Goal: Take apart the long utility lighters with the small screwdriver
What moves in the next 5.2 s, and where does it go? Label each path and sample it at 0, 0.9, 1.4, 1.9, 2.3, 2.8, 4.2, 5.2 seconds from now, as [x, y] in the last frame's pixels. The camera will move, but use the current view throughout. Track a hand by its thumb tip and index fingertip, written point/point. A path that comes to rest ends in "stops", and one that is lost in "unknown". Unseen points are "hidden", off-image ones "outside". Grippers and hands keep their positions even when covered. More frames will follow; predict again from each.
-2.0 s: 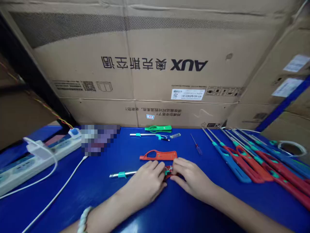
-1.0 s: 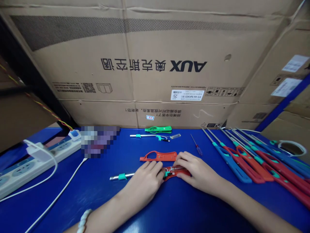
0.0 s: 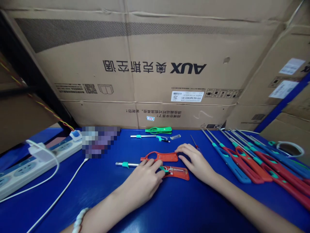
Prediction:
red lighter cover half: [162, 157] [164, 156] [164, 155] [164, 155] [165, 157] [166, 162] [168, 169] [168, 171]
left hand: [160, 178]/[163, 177] [151, 158]/[154, 160] [149, 157]/[156, 158] [150, 156]/[155, 160] [155, 162]/[158, 163] [157, 164]/[161, 163] [158, 177]/[163, 164] [161, 177]/[163, 167]
right hand: [181, 154]/[175, 155] [179, 155]/[176, 154] [179, 155]/[177, 156] [180, 153]/[178, 157] [177, 159]/[171, 152] [176, 166]/[175, 164] [175, 173]/[173, 169] [175, 175]/[173, 171]

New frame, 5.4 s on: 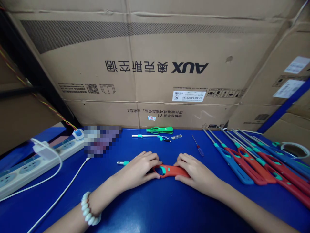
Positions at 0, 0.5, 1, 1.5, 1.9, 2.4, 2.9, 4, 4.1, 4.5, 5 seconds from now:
red utility lighter with metal wand: [167, 172] [168, 172] [166, 169] [166, 168] [165, 164] [167, 161] [165, 170] [165, 166] [165, 171] [167, 172] [164, 171]
left hand: [161, 177]/[164, 166] [160, 177]/[162, 166] [158, 171]/[160, 168] [157, 168]/[158, 168] [154, 163]/[156, 148] [148, 156]/[142, 158] [155, 172]/[151, 172] [157, 167]/[151, 167] [161, 175]/[157, 172] [160, 174]/[165, 171] [162, 175]/[169, 160]
right hand: [176, 177]/[175, 170] [175, 176]/[173, 168] [179, 174]/[178, 169] [178, 174]/[177, 173] [178, 171]/[179, 170] [180, 168]/[181, 168] [175, 174]/[176, 172] [179, 171]/[181, 173] [177, 177]/[179, 178] [178, 165]/[174, 158] [181, 159]/[179, 163]

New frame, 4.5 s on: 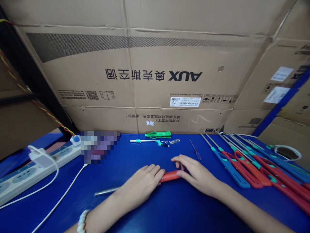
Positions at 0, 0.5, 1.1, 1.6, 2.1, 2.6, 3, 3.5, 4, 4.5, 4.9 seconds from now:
small screwdriver: [196, 152] [196, 152] [196, 152] [196, 152] [196, 152] [196, 152] [195, 148] [206, 140] [189, 156] [187, 158] [189, 161]
left hand: [159, 180]/[164, 176] [161, 181]/[167, 165] [162, 181]/[171, 176] [165, 183]/[175, 176] [165, 184]/[174, 176] [165, 184]/[175, 176] [163, 182]/[174, 176] [164, 182]/[174, 176] [163, 183]/[173, 176] [162, 183]/[177, 177] [158, 186]/[178, 177]
right hand: [176, 170]/[172, 163] [180, 163]/[178, 168] [178, 167]/[178, 173] [177, 170]/[177, 174] [177, 172]/[177, 177] [177, 173]/[180, 174] [189, 150]/[194, 153] [199, 140]/[202, 140] [191, 153]/[187, 153] [189, 156]/[185, 156] [188, 159]/[183, 149]

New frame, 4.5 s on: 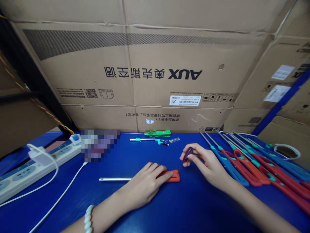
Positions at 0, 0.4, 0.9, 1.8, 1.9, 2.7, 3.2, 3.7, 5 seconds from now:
right hand: [189, 155]/[185, 155] [187, 158]/[183, 148] [189, 161]/[179, 151] [191, 157]/[179, 145] [191, 157]/[180, 146] [190, 159]/[178, 148] [189, 159]/[179, 150] [188, 160]/[179, 151] [187, 161]/[184, 158]

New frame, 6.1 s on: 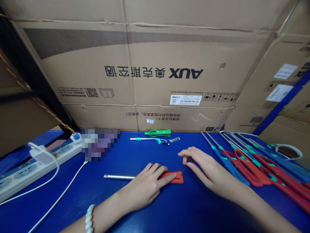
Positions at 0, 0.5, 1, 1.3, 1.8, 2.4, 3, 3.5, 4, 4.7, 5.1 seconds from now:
small screwdriver: [188, 162] [188, 163] [189, 162] [186, 163] [186, 162] [185, 163] [186, 162] [191, 161] [186, 162] [193, 158] [197, 165]
left hand: [159, 183]/[178, 176] [160, 183]/[178, 175] [160, 184]/[178, 175] [159, 183]/[177, 176] [160, 183]/[177, 175] [160, 184]/[177, 175] [160, 184]/[177, 176] [159, 183]/[178, 175] [160, 183]/[177, 175] [155, 179]/[174, 169] [152, 170]/[160, 166]
right hand: [190, 162]/[180, 158] [192, 162]/[178, 151] [184, 162]/[185, 162] [190, 159]/[178, 151] [183, 163]/[184, 161] [190, 159]/[178, 152] [187, 159]/[184, 156] [186, 159]/[187, 154] [191, 159]/[180, 154] [189, 153]/[194, 156] [198, 152]/[190, 150]

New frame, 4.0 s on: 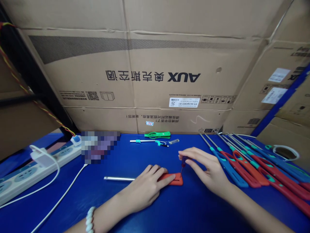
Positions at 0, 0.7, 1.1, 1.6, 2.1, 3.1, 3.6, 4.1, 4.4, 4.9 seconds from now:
red utility lighter with metal wand: [169, 179] [168, 175] [167, 174] [166, 180] [211, 167] [216, 162] stops
small screwdriver: [184, 162] [191, 159] [196, 166] [200, 172] [196, 165] [189, 153] [192, 151] [203, 156] stops
left hand: [160, 185]/[176, 177] [155, 181]/[173, 171] [152, 171]/[160, 168] [161, 177]/[165, 173] [159, 174]/[166, 170] [158, 173]/[162, 171] [157, 172]/[162, 169] [150, 141]/[153, 135] [153, 138]/[153, 136] [152, 139]/[153, 138]
right hand: [190, 160]/[179, 155] [188, 154]/[193, 157] [197, 153]/[189, 151] [171, 188]/[173, 185] [202, 155]/[204, 157] [182, 176]/[192, 178] [183, 161]/[186, 165] [169, 144]/[167, 140] [165, 140]/[165, 139] [166, 142]/[166, 140]

